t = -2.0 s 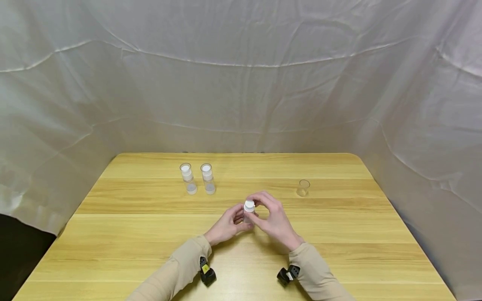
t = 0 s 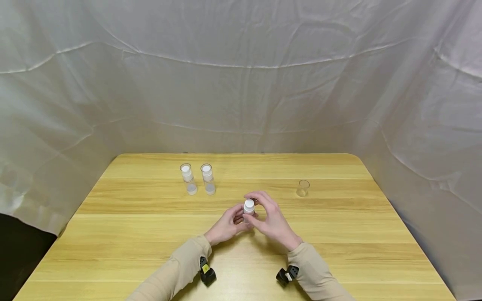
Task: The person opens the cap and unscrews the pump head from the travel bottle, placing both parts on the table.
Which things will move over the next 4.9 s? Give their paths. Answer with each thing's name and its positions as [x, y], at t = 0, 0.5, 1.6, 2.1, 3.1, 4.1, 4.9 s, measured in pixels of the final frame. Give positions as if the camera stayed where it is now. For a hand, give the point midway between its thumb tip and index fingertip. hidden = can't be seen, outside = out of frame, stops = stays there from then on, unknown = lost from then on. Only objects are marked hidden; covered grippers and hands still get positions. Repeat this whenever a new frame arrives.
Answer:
white pump head: [249, 207] [249, 206] [249, 207] [249, 206] [281, 194] stops
right hand: [246, 207] [246, 208] [246, 207] [246, 207] [279, 195] [283, 192] [285, 192]

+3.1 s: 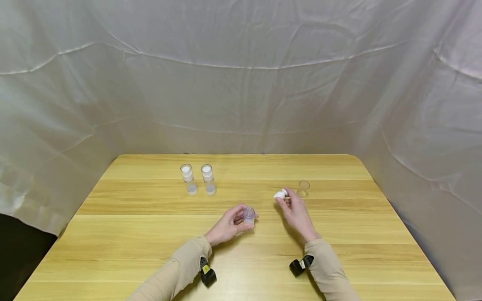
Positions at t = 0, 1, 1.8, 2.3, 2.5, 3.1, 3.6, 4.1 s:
clear travel bottle body: [249, 219] [249, 219] [249, 218] [249, 214] [248, 207] [246, 186] [246, 181] [246, 181]
left hand: [256, 219] [256, 220] [256, 219] [255, 214] [254, 208] [250, 185] [248, 181] [244, 179]

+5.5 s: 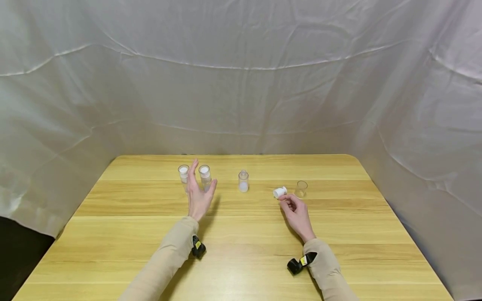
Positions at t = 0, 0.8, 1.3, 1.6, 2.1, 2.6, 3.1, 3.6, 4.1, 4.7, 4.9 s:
clear travel bottle body: [207, 186] [207, 188] [214, 195] [231, 209] [242, 219] [247, 224] stops
clear plastic cap: [205, 171] [204, 171] [212, 178] [229, 194] [241, 203] [247, 209] [248, 210] [248, 210] [255, 198] [284, 183] [294, 182]
white pump head: [205, 174] [205, 174] [213, 181] [228, 196] [241, 206] [248, 211] stops
left hand: [208, 170] [209, 179] [221, 191] [236, 206] [248, 217] [254, 221] stops
right hand: [281, 201] [282, 201] [282, 201] [282, 200] [265, 200] [248, 211] [248, 212] [248, 212] [255, 202] [282, 186] [293, 184]

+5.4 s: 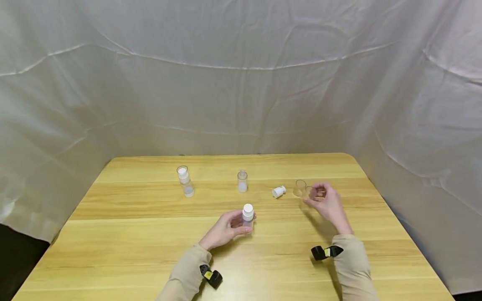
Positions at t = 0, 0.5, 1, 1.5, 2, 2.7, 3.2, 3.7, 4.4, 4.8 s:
clear plastic cap: [310, 194] [305, 203] stops
right hand: [310, 194] [305, 205] [303, 198] [260, 203] [247, 213] stops

